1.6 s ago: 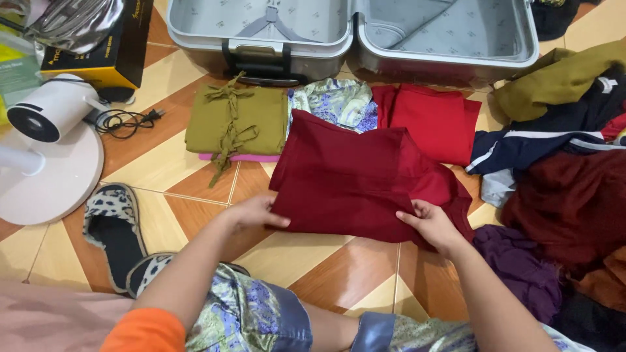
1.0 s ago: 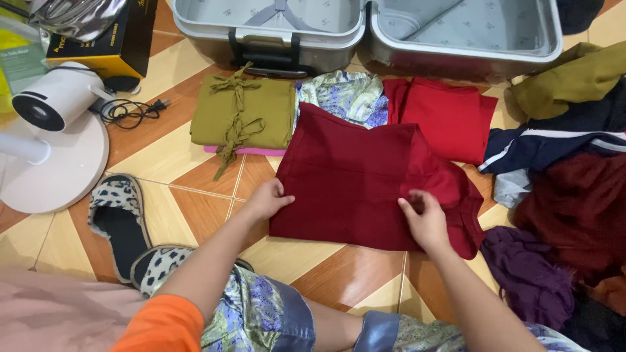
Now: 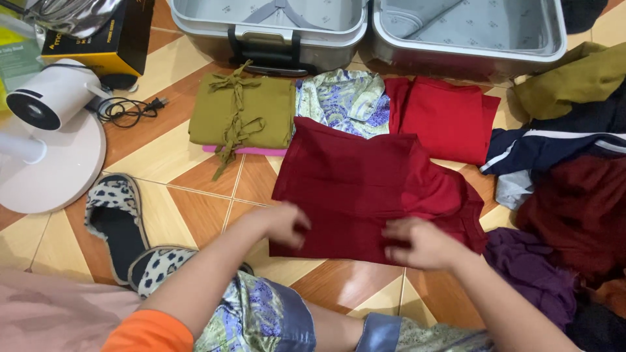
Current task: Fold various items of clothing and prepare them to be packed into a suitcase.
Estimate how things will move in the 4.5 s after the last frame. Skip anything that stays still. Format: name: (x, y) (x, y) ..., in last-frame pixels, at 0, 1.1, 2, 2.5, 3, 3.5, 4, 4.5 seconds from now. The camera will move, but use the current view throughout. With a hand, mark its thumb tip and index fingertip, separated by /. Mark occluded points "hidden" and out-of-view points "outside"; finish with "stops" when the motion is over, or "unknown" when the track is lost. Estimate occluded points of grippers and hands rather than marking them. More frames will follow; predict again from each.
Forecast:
burgundy top with silver bows: (370, 198) (374, 215) (368, 222) (368, 222) (368, 223) (371, 225) (355, 223) (369, 229)
left hand: (301, 235)/(311, 220) (303, 206)/(308, 203) (339, 225)/(331, 183) (420, 268)/(396, 218) (348, 202)/(361, 204) (390, 236)/(381, 217) (369, 230)/(359, 214) (397, 242)/(389, 229)
right hand: (394, 251)/(387, 228) (412, 227)/(407, 215) (434, 230)/(446, 201) (454, 229)/(450, 214) (419, 208)/(422, 194) (420, 210)/(428, 188) (428, 200)/(431, 201) (430, 198)/(430, 202)

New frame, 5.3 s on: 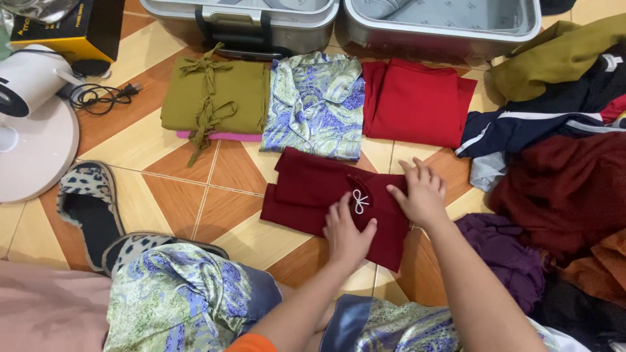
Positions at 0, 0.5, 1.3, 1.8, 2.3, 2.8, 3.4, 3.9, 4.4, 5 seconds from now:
left hand: (377, 225)/(351, 195) (404, 222)/(372, 190) (359, 211)/(333, 187) (334, 198)/(346, 189) (329, 195)/(323, 182) (323, 189)/(303, 169) (344, 210)/(340, 176) (334, 200)/(321, 174) (332, 199)/(335, 177) (321, 191)/(315, 180)
right hand: (389, 188)/(401, 166) (397, 211)/(411, 203) (386, 205)/(392, 200) (351, 205)/(368, 197) (355, 205)/(367, 199) (352, 201)/(378, 174) (348, 197)/(361, 170) (361, 194)/(386, 180) (357, 210)/(388, 198) (364, 205)/(372, 200)

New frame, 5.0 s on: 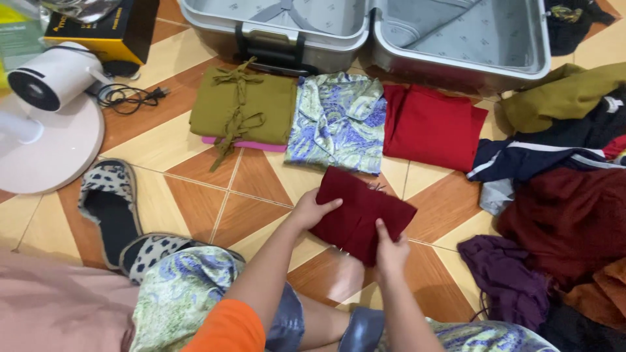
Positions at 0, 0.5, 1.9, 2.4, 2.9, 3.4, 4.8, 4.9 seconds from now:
burgundy top with silver bows: (360, 215) (349, 198) (238, 83) (243, 88) (225, 107) stops
dark rust-red long-sleeved sweater: (567, 217) (567, 217) (567, 217) (567, 217) (567, 217) (567, 217) outside outside
left hand: (339, 204)/(332, 193) (318, 182)/(327, 169) (245, 95)/(240, 64) (250, 99)/(243, 69) (313, 129)/(301, 78) (487, 197)/(492, 152) (581, 135)/outside (599, 44)/outside
right hand: (380, 221)/(386, 217) (384, 190)/(377, 188) (243, 108)/(249, 76) (245, 108)/(255, 80) (391, 163)/(417, 126) (555, 223)/(600, 198) unknown

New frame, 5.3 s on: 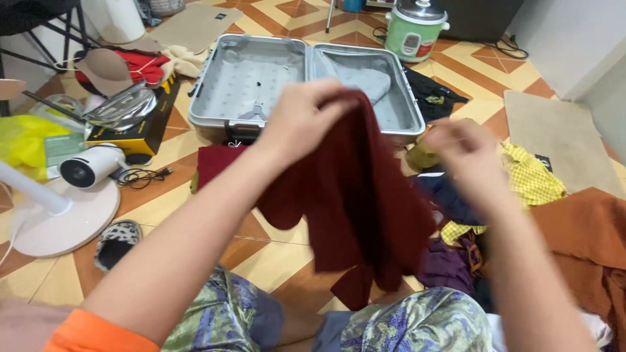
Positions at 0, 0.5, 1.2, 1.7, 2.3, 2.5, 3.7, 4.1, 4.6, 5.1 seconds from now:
dark rust-red long-sleeved sweater: (352, 191) (323, 204) (341, 181) (345, 178) (345, 181) (346, 181) (338, 179) (306, 192) (325, 198) (347, 145)
left hand: (353, 99)/(351, 91) (290, 141)/(293, 130) (183, 117)/(194, 107) (209, 109)/(214, 105) (202, 112)/(205, 106) (217, 96)/(218, 97) (339, 83)/(377, 100) (251, 74)/(269, 100) (233, 145)/(249, 148) (253, 135)/(253, 124)
right hand: (425, 140)/(437, 128) (412, 210)/(410, 201) (496, 167)/(488, 156) (511, 153)/(504, 146) (511, 170)/(506, 165) (515, 135)/(505, 136) (340, 236)/(346, 212) (425, 210)/(420, 185) (448, 183)/(430, 177) (504, 113)/(505, 109)

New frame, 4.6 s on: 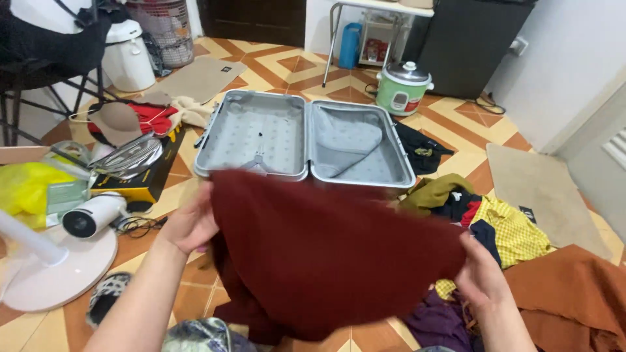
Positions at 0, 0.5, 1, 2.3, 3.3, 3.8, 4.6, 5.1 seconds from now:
dark rust-red long-sleeved sweater: (328, 254) (351, 203) (334, 225) (323, 232) (331, 296) (315, 250) (315, 225) (325, 260)
left hand: (238, 202)/(252, 201) (258, 193)/(259, 180) (245, 151)/(257, 151) (220, 170)/(232, 175) (234, 335)/(233, 319) (198, 212)/(202, 215) (206, 259)/(215, 244) (216, 326)/(214, 306)
right hand: (450, 240)/(432, 232) (502, 178)/(502, 172) (492, 196)/(480, 198) (472, 197)/(466, 213) (421, 346)/(431, 327) (458, 246)/(460, 230) (438, 269)/(431, 263) (419, 314)/(417, 306)

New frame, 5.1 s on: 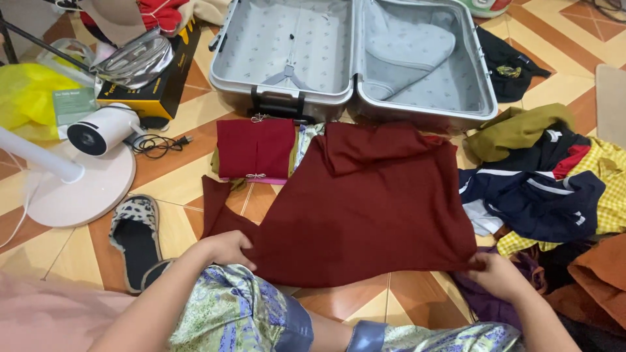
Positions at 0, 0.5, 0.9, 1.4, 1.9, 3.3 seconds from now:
dark rust-red long-sleeved sweater: (367, 210) (368, 222) (367, 212) (365, 212) (396, 201) (325, 157)
left hand: (251, 270)/(247, 248) (241, 289)/(221, 268) (303, 235)/(298, 239) (287, 242)/(279, 224) (327, 257)/(312, 260) (263, 129)/(272, 115)
right hand: (468, 275)/(467, 265) (490, 316)/(482, 298) (377, 212)/(384, 174) (369, 167)/(364, 159) (440, 117)/(441, 107) (441, 193)/(458, 162)

